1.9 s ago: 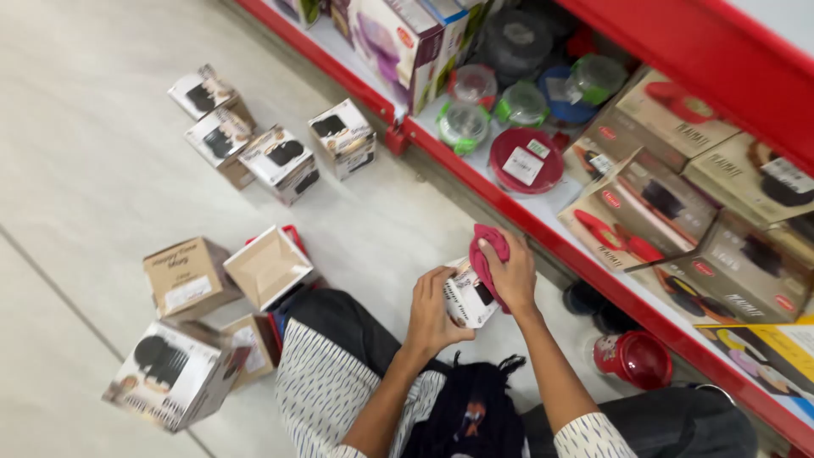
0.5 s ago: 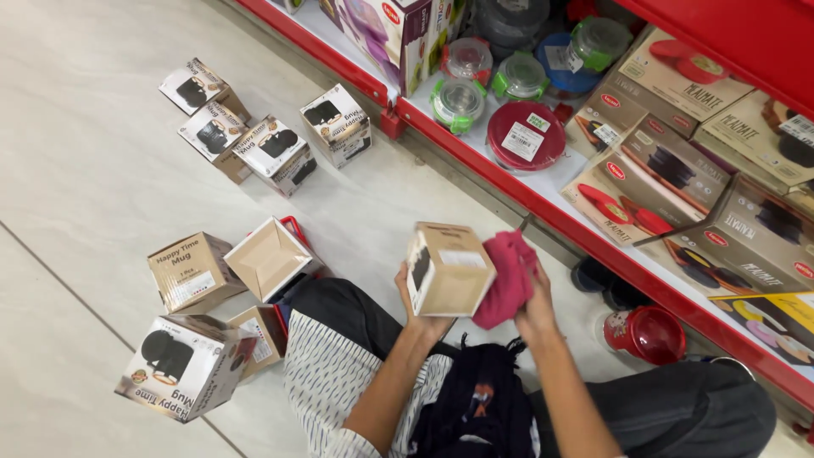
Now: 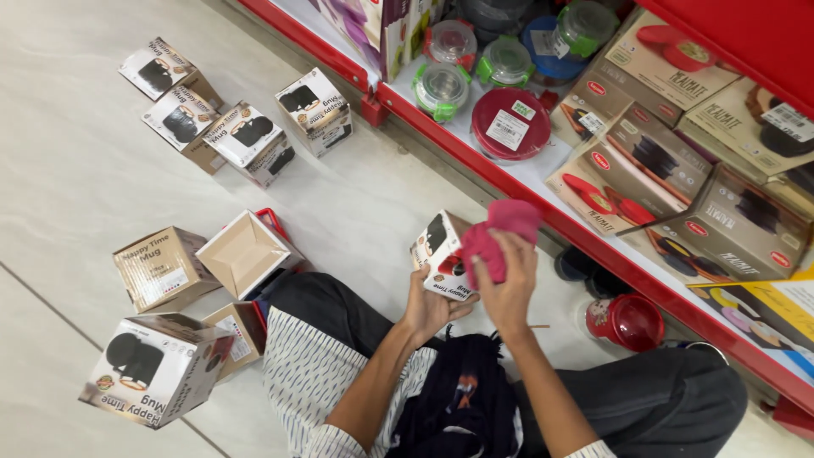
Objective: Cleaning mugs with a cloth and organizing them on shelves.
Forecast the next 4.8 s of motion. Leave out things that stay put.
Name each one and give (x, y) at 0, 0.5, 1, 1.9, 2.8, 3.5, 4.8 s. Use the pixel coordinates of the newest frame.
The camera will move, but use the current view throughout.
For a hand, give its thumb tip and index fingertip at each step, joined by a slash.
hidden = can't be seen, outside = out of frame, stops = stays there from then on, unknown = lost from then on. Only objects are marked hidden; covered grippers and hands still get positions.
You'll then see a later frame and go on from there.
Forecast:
pink cloth: (499, 239) (482, 257) (526, 263) (546, 286) stops
Happy Time mug box: (444, 256) (437, 248) (479, 265) (606, 299) hidden outside outside
left hand: (426, 265)/(467, 268) (415, 262)/(463, 266) (427, 264)/(486, 296) (585, 359)/(575, 249) outside outside outside
right hand: (477, 259)/(492, 231) (468, 295)/(470, 261) (519, 263)/(523, 244) (567, 329)/(620, 285) outside outside outside

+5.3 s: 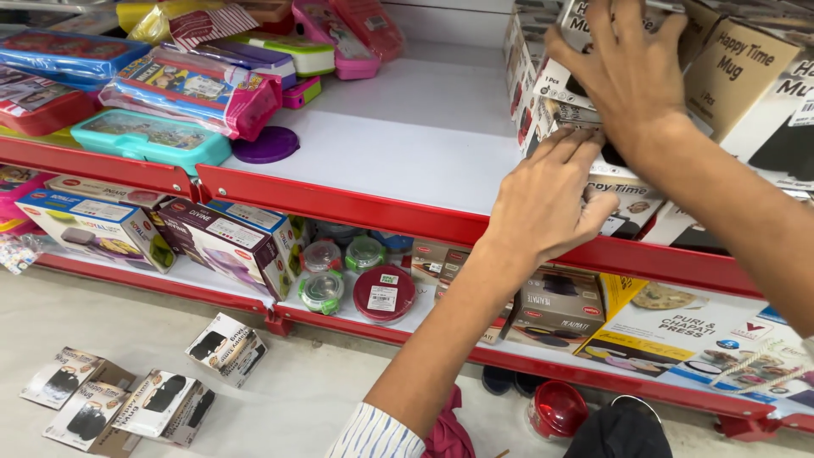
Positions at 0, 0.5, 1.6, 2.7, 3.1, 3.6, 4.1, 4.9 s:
Happy Time mug box: (608, 53) (603, 40) (588, 24) (580, 16) (582, 4) hidden hidden hidden
Happy Time mug box: (226, 349) (226, 349) (226, 349) (226, 349) (226, 349) (226, 349) (226, 349) (233, 382)
left hand: (608, 191)/(595, 132) (602, 196)/(592, 137) (623, 209)/(604, 145) (602, 153)/(587, 118) (582, 142)/(583, 111) (433, 288)/(417, 231) (268, 412)/(232, 392) (230, 412)/(214, 408)
right hand: (604, 88)/(558, 30) (592, 68)/(563, 37) (585, 85)/(557, 50) (562, 71)/(545, 48) (569, 72)/(541, 43) (446, 267)/(429, 214) (286, 430)/(255, 392) (248, 411)/(240, 370)

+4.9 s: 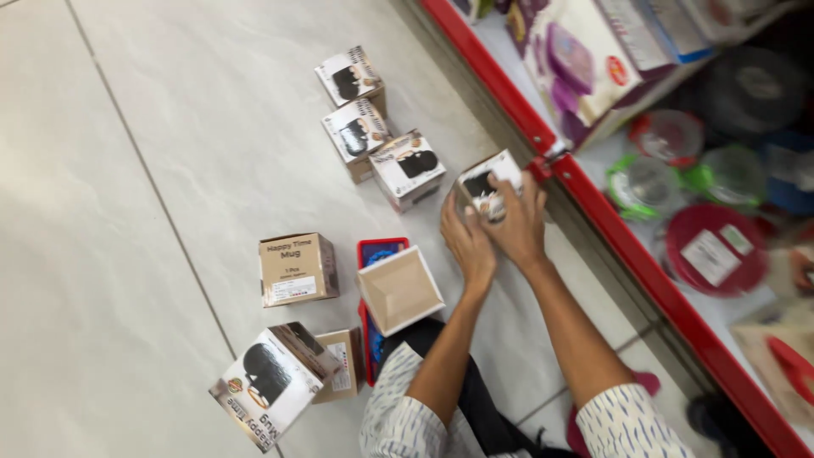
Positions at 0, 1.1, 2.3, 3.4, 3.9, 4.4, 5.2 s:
pink cloth: (610, 405) (673, 382) (684, 378) (639, 360) (587, 358) (603, 361) (663, 362)
Happy Time mug box: (491, 186) (602, 333) (605, 337) (572, 321) (575, 354) (571, 352) (591, 358)
left hand: (469, 210)/(452, 193) (576, 369)/(568, 298) (583, 374)/(574, 299) (560, 348)/(524, 287) (564, 387)/(573, 315) (577, 391)/(572, 319) (582, 382)/(551, 297)
right hand: (476, 219)/(494, 177) (650, 393)/(690, 369) (653, 387)/(694, 366) (628, 373)/(662, 350) (585, 366)/(599, 342) (579, 376)/(606, 350) (658, 373)/(697, 373)

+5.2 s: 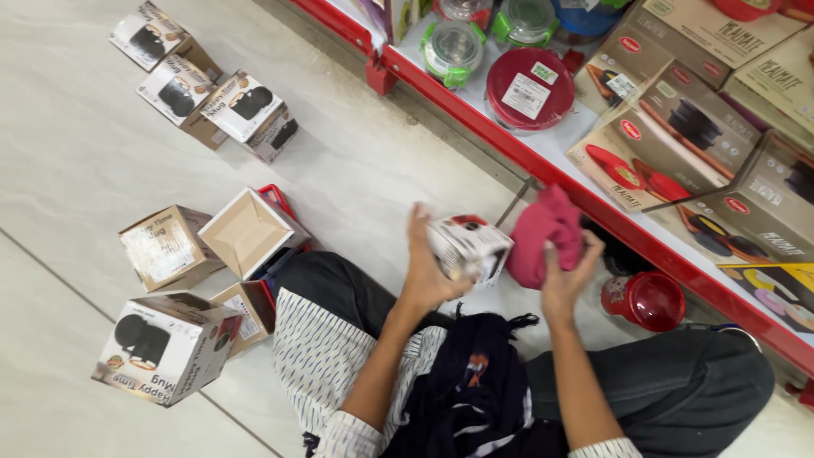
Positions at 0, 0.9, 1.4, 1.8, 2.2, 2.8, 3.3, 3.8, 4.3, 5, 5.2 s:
pink cloth: (544, 234) (489, 248) (513, 258) (477, 264) (504, 258) (530, 255) (544, 289) (593, 282) (665, 273) stops
Happy Time mug box: (468, 249) (459, 276) (460, 253) (456, 275) (464, 284) (471, 262) (480, 271) (658, 286) hidden hidden outside
left hand: (477, 276)/(426, 208) (466, 297)/(451, 235) (481, 294)/(429, 224) (480, 304)/(455, 241) (476, 310)/(448, 239) (461, 278)/(435, 234) (438, 234)/(451, 235) (654, 362)/(626, 186) unknown
right hand: (544, 246)/(574, 233) (466, 273)/(469, 241) (509, 268)/(515, 238) (469, 287)/(468, 253) (485, 296)/(478, 260) (520, 257)/(530, 230) (514, 306)/(545, 237) (614, 357)/(739, 260) unknown

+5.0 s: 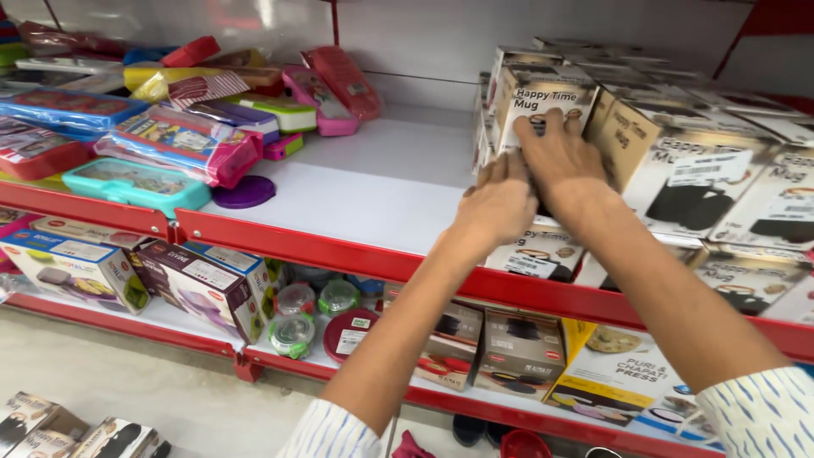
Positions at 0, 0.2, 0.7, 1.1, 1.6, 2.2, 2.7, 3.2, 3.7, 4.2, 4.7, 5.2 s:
Happy Time mug box: (544, 112) (539, 94) (535, 92) (542, 81) (547, 86) (546, 81) (545, 80) hidden hidden hidden hidden hidden
Happy Time mug box: (121, 441) (121, 441) (121, 441) (121, 441) (121, 441) (121, 441) (121, 441) (121, 441) (121, 441) (154, 456) (180, 454) outside
Happy Time mug box: (45, 449) (45, 449) (45, 449) (45, 449) (45, 449) (45, 449) (45, 449) (45, 449) (45, 449) (45, 449) outside outside
Happy Time mug box: (28, 419) (28, 419) (28, 419) (28, 419) (28, 419) (28, 419) (28, 419) (28, 419) (28, 419) (34, 436) (21, 447) (82, 427)
left hand: (531, 197)/(511, 144) (544, 193)/(537, 169) (533, 179)/(526, 165) (542, 178)/(535, 164) (554, 187)/(545, 170) (558, 193)/(545, 181) (553, 192)/(543, 172) (420, 304)/(404, 259) outside (114, 432)/(83, 413) (132, 446)/(101, 427) (129, 431)/(60, 404)
right hand: (538, 159)/(523, 126) (541, 149)/(530, 131) (535, 141)/(512, 100) (548, 141)/(526, 109) (548, 135)/(530, 108) (532, 129)/(521, 115) (543, 138)/(531, 126) (424, 283)/(388, 230) outside outside/(93, 440) outside/(125, 453) outside/(166, 455)

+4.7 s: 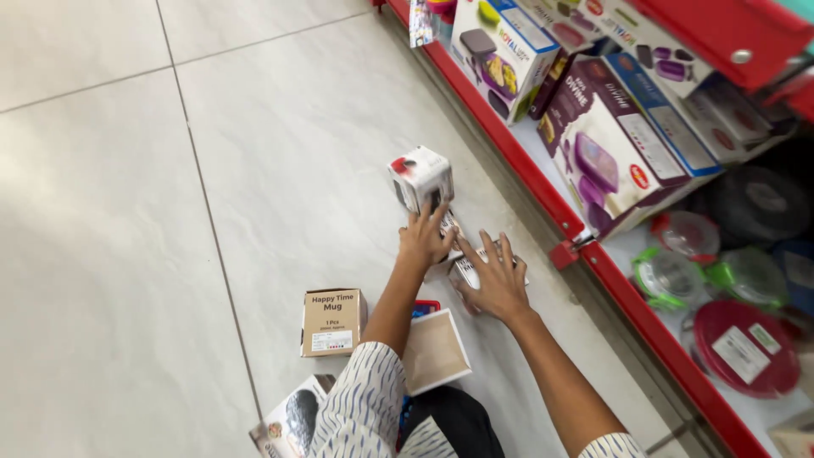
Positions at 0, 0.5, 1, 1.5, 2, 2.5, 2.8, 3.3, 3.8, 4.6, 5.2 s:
Happy Time mug box: (487, 271) (509, 299) (540, 372) outside outside outside outside outside outside outside outside
Happy Time mug box: (448, 238) (459, 265) (490, 334) (557, 430) outside stops
Happy Time mug box: (421, 177) (451, 193) (484, 262) (538, 339) (564, 369) stops
left hand: (456, 231)/(446, 199) (456, 217)/(435, 159) (486, 285)/(467, 225) (542, 320)/(539, 279) outside outside outside outside outside outside/(586, 452) outside
right hand: (455, 285)/(461, 237) (471, 296)/(493, 268) (508, 376)/(521, 341) outside/(621, 417) outside outside outside outside outside outside outside

